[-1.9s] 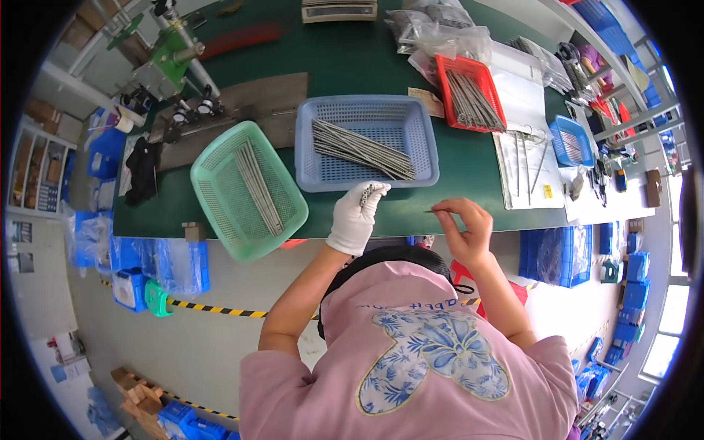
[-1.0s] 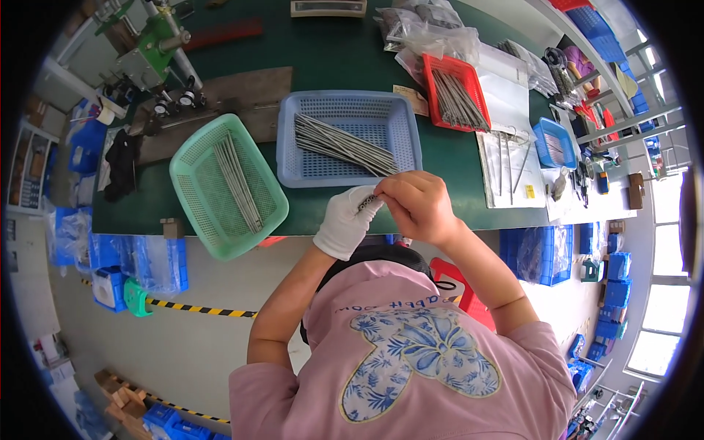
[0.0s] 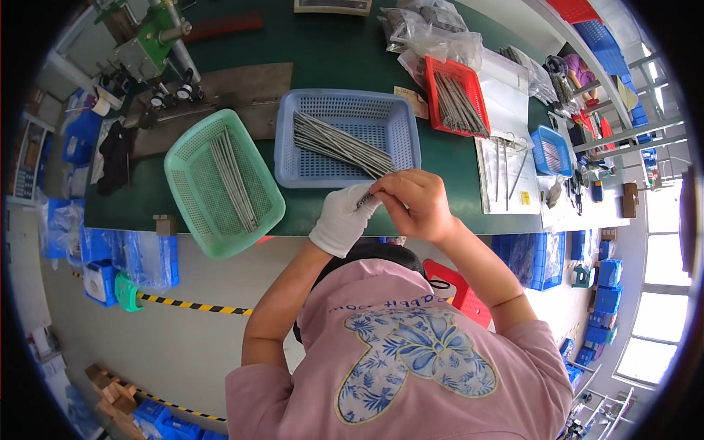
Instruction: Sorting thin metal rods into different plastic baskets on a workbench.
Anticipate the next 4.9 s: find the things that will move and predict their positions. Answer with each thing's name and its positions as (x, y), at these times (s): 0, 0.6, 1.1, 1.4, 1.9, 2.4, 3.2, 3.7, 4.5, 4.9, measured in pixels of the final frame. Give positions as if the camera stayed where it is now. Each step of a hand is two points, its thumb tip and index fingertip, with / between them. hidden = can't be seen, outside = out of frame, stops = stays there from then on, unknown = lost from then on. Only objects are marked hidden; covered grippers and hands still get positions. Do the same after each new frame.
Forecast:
right hand: (384, 194)/(380, 189) (384, 190)/(386, 189) (382, 194)/(381, 192) (382, 187)/(382, 184) (382, 188)/(381, 185) (377, 182)/(377, 179) (382, 184)/(385, 178) (378, 186)/(376, 183) (370, 192)/(370, 189) (373, 189)/(374, 185)

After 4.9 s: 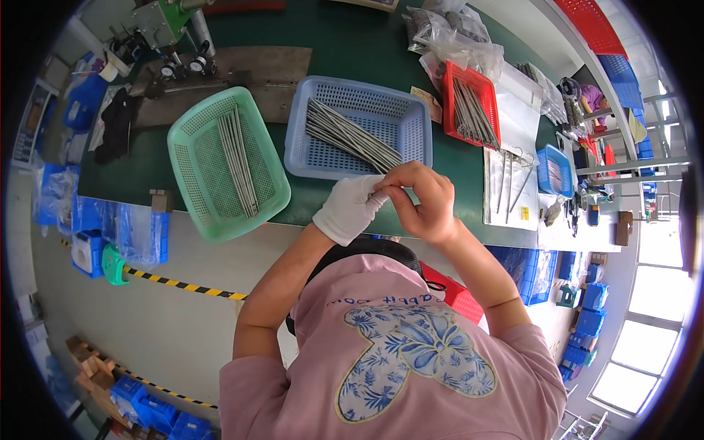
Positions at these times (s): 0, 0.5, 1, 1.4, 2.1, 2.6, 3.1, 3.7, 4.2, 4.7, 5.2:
bundle of thin metal rods: (372, 195) (373, 197) (316, 186) (330, 123) hidden hidden hidden hidden hidden hidden hidden
bundle of thin metal rods: (238, 161) (238, 161) (238, 161) (238, 161) (238, 161) (237, 163) (201, 135) (384, 180) (383, 184) (386, 182) (388, 180)
small metal pin tool: hidden hidden (460, 213) (470, 240) (465, 239) (450, 246) (433, 239) (424, 216) (397, 175) stops
left hand: (390, 193)/(393, 182) (384, 195)/(392, 181) (274, 130)/(295, 154) (264, 60)/(283, 83) (256, 140)/(262, 134) (250, 194)/(249, 194) (158, 110)/(159, 107) (386, 180)/(391, 172) (386, 185)/(389, 171) (393, 184)/(394, 170) (394, 183)/(397, 171)
right hand: (387, 187)/(391, 184) (382, 193)/(380, 189) (475, 210)/(473, 207) (482, 242)/(480, 241) (474, 237)/(473, 233) (459, 247)/(459, 244) (441, 239)/(442, 238) (431, 217)/(433, 214) (412, 172)/(410, 168) stops

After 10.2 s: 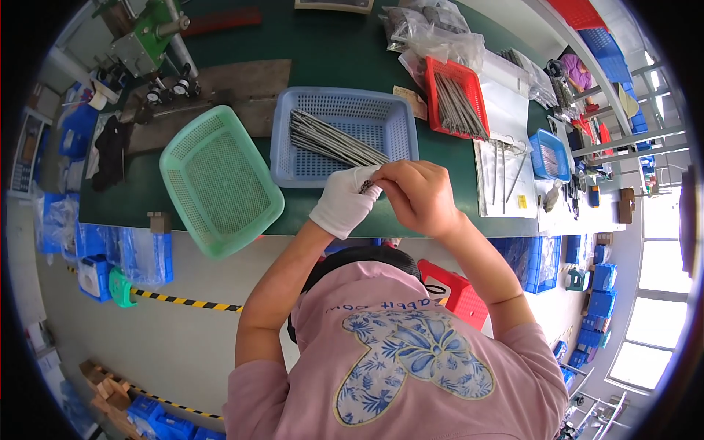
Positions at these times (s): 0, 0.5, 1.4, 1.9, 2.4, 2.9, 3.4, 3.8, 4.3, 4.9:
bundle of thin metal rods: (366, 185) (367, 186) (366, 185) (367, 184) (369, 186) (365, 187) (373, 182) (365, 187) (362, 200) (341, 179)
single thin metal rod: hidden hidden hidden hidden hidden hidden hidden (368, 182) (369, 190) (494, 82)
left hand: (377, 188)/(387, 169) (374, 189)/(386, 167) (378, 184)/(383, 169) (378, 185)/(383, 171) (385, 183)/(379, 170) (379, 179)/(376, 169) (382, 177)/(381, 164) (373, 181)/(379, 168) (377, 192)/(380, 182) (354, 165)/(355, 168)
right hand: (384, 183)/(385, 178) (382, 189)/(379, 181) (378, 179)/(377, 175) (379, 181)/(379, 176) (379, 179)/(379, 174) (372, 176)/(372, 173) (389, 168)/(379, 164) (381, 181)/(370, 177) (384, 190)/(375, 184) (501, 83)/(511, 82)

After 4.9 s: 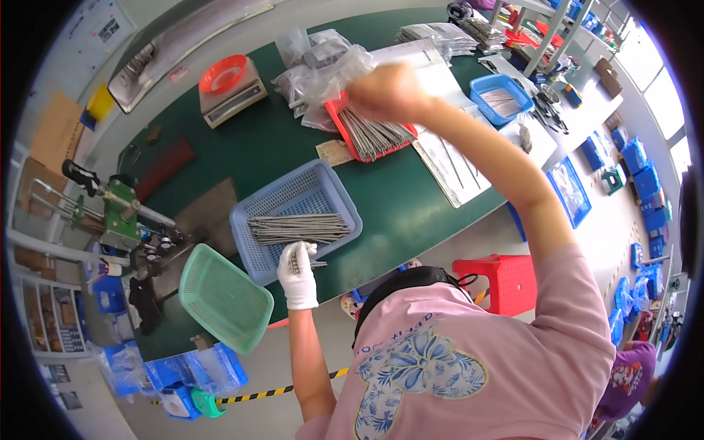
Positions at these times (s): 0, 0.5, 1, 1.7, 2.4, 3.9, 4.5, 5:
bundle of thin metal rods: (297, 262) (288, 273) (314, 271) (313, 270) (312, 268) (318, 267) stops
small metal pin tool: hidden hidden (309, 252) (301, 266) (298, 269) (300, 270) (299, 273) hidden
left hand: (300, 246)/(303, 247) (282, 257)/(293, 261) (318, 257)/(314, 245) (321, 259)/(312, 247) (320, 259)/(315, 250) (323, 257)/(321, 256) stops
right hand: (357, 100)/(362, 92) (374, 158)/(375, 152) (319, 245)/(309, 244) (309, 258)/(302, 257) (306, 265)/(300, 263) (307, 259)/(300, 263) (306, 267)/(299, 267) (306, 268)/(300, 267)

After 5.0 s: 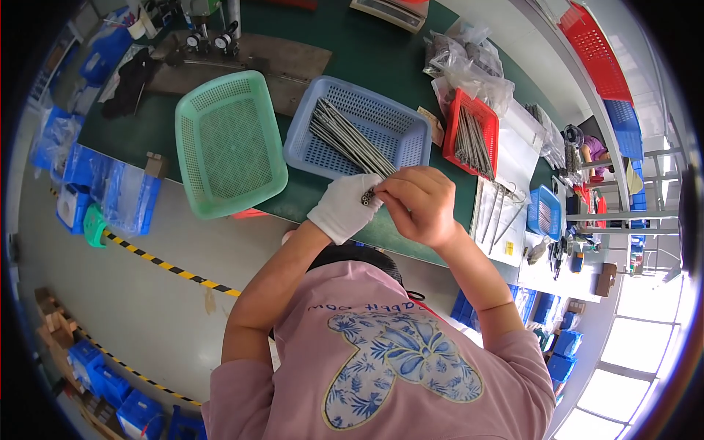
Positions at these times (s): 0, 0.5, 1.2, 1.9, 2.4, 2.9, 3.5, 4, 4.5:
bundle of thin metal rods: (368, 197) (372, 194) (373, 202) (375, 196) (373, 197) (385, 203) stops
right hand: (387, 193)/(388, 188) (390, 197)/(393, 194) (389, 206)/(390, 204) (392, 187)/(391, 187) (388, 196)/(387, 193) (400, 201)/(401, 200) (393, 208)/(393, 205) (397, 205)/(395, 205) (392, 210)/(390, 207)

